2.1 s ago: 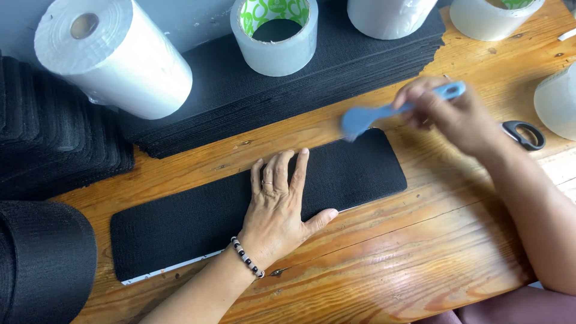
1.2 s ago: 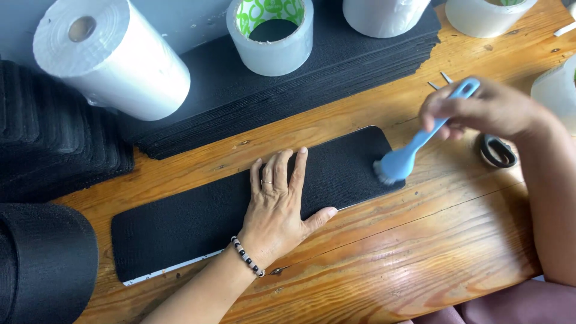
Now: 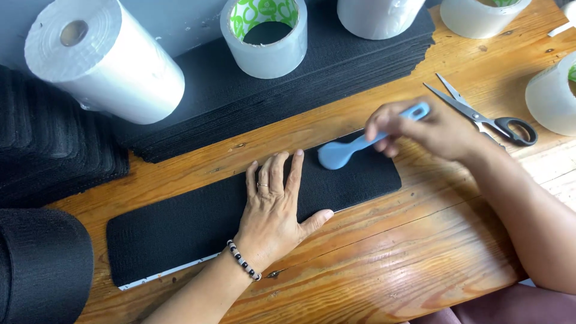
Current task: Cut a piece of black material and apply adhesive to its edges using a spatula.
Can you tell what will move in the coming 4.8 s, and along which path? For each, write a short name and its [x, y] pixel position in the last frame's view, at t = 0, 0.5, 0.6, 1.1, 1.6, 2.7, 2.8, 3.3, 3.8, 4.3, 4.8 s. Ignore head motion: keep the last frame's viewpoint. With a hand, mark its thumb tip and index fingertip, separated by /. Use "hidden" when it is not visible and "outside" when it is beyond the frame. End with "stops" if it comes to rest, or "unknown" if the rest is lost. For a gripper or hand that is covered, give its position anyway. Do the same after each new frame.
light blue brush: [367, 140] [408, 151] [426, 127] [395, 103] [368, 128] [347, 162] [349, 189] [355, 182] [374, 166] [419, 106] [463, 77]
black fabric strip with white backing: [254, 207] [255, 207] [254, 207] [255, 208] [274, 202] [265, 196] [267, 196] stops
left hand: [332, 212]/[300, 153] [332, 212]/[300, 153] [332, 212]/[300, 152] [333, 212]/[301, 153] [352, 202]/[315, 145] [294, 223]/[257, 165] stops
right hand: [379, 119]/[370, 140] [414, 124]/[413, 147] [438, 94]/[433, 118] [413, 78]/[401, 96] [379, 105]/[369, 127] [359, 144]/[355, 163] [354, 169]/[357, 191] [363, 161]/[361, 180] [387, 145]/[382, 162] [435, 73]/[426, 95] [489, 39]/[484, 69]

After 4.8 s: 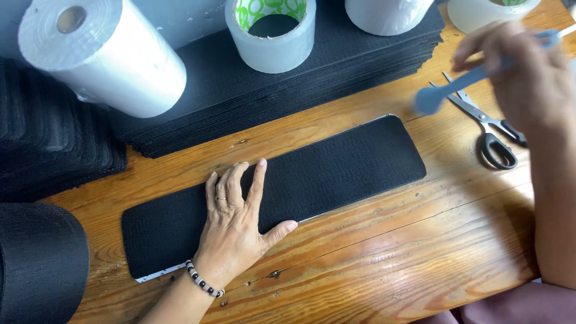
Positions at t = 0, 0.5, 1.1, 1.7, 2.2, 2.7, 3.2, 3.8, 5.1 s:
light blue brush: [472, 76] [455, 123] [451, 125] [451, 126] [449, 127] [451, 122] [452, 127] [492, 104] [434, 112]
left hand: [296, 223]/[262, 163] [295, 223]/[262, 163] [292, 223]/[278, 170] [292, 224]/[285, 174] [287, 224]/[282, 174] [290, 223]/[296, 179] [330, 218]/[329, 171] [341, 233]/[346, 182] [339, 230]/[347, 183]
right hand: [500, 38]/[494, 69] [403, 199]/[368, 111] [396, 194]/[363, 121] [396, 186]/[367, 127] [394, 188]/[364, 128] [394, 170]/[367, 127] [391, 173]/[365, 127] [525, 59]/[477, 82] [416, 112]/[397, 127]

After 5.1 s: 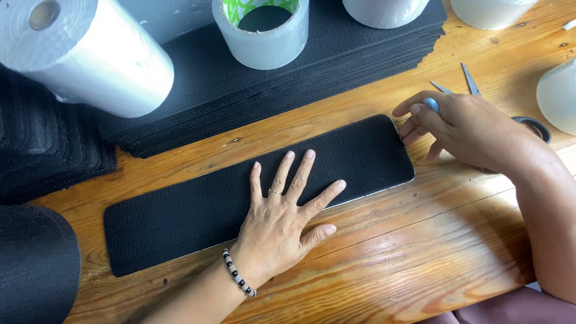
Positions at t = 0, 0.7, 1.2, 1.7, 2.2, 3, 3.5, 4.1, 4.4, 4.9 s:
light blue brush: [434, 108] [477, 102] [451, 89] [438, 103] [385, 121] [367, 123] [382, 126] [428, 116] [423, 118] [402, 89]
right hand: [415, 108]/[396, 123] [535, 30]/[470, 81] [485, 20]/[457, 74] [459, 43]/[447, 89] [409, 85]/[393, 107] [389, 97]/[373, 116] [403, 91]/[388, 112] [447, 70]/[437, 99] [440, 72]/[431, 100] [437, 54]/[417, 74]

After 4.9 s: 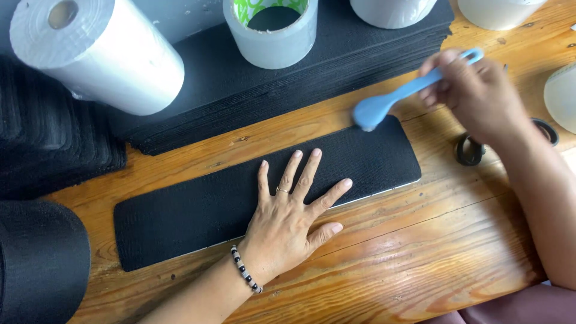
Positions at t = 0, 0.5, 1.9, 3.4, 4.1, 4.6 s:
light blue brush: [409, 90] [392, 110] [436, 104] [393, 112] [423, 98] [411, 123]
right hand: [444, 55]/[423, 74] [418, 80]/[398, 100] [455, 54]/[444, 89] [418, 85]/[401, 101] [452, 53]/[436, 84] [429, 80]/[417, 108]

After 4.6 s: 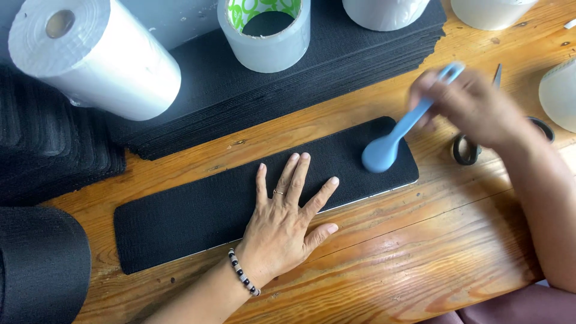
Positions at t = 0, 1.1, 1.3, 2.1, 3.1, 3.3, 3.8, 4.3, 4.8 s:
light blue brush: [407, 123] [426, 124] [411, 134] [394, 100] [357, 124] [399, 91] [418, 79] [423, 77] [403, 97]
black fabric strip with white backing: [265, 194] [267, 195] [267, 195] [267, 192] [276, 185] stops
left hand: [336, 228]/[338, 180] [324, 209]/[330, 176] [324, 208]/[331, 176] [313, 210]/[316, 173] [317, 204]/[312, 162] stops
right hand: [423, 81]/[412, 108] [437, 78]/[430, 109] [419, 93]/[411, 120] [423, 69]/[400, 90] [379, 106]/[360, 118] [428, 63]/[409, 79] [450, 49]/[431, 68] [452, 48]/[434, 64] [429, 70]/[412, 87]

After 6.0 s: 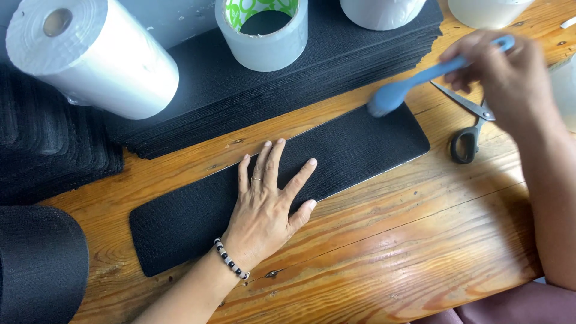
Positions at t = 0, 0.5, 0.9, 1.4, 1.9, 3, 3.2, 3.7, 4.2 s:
light blue brush: [429, 75] [441, 76] [430, 105] [465, 102] [415, 83] [380, 107] [426, 76] [427, 75] [397, 90]
black fabric strip with white backing: [278, 184] [277, 184] [278, 183] [279, 183] [278, 183] [289, 181] stops
left hand: [313, 202]/[313, 159] [313, 202]/[314, 160] [313, 202]/[313, 160] [313, 202]/[315, 160] [313, 202]/[315, 159] [317, 204]/[313, 157] [316, 205]/[312, 157] [315, 206]/[302, 155] [315, 205]/[304, 155]
right hand: [464, 44]/[445, 58] [474, 41]/[455, 58] [454, 66]/[440, 90] [478, 58]/[469, 86] [443, 51]/[424, 69] [401, 80]/[382, 101] [458, 45]/[441, 60] [460, 41]/[440, 63] [426, 60]/[406, 81]

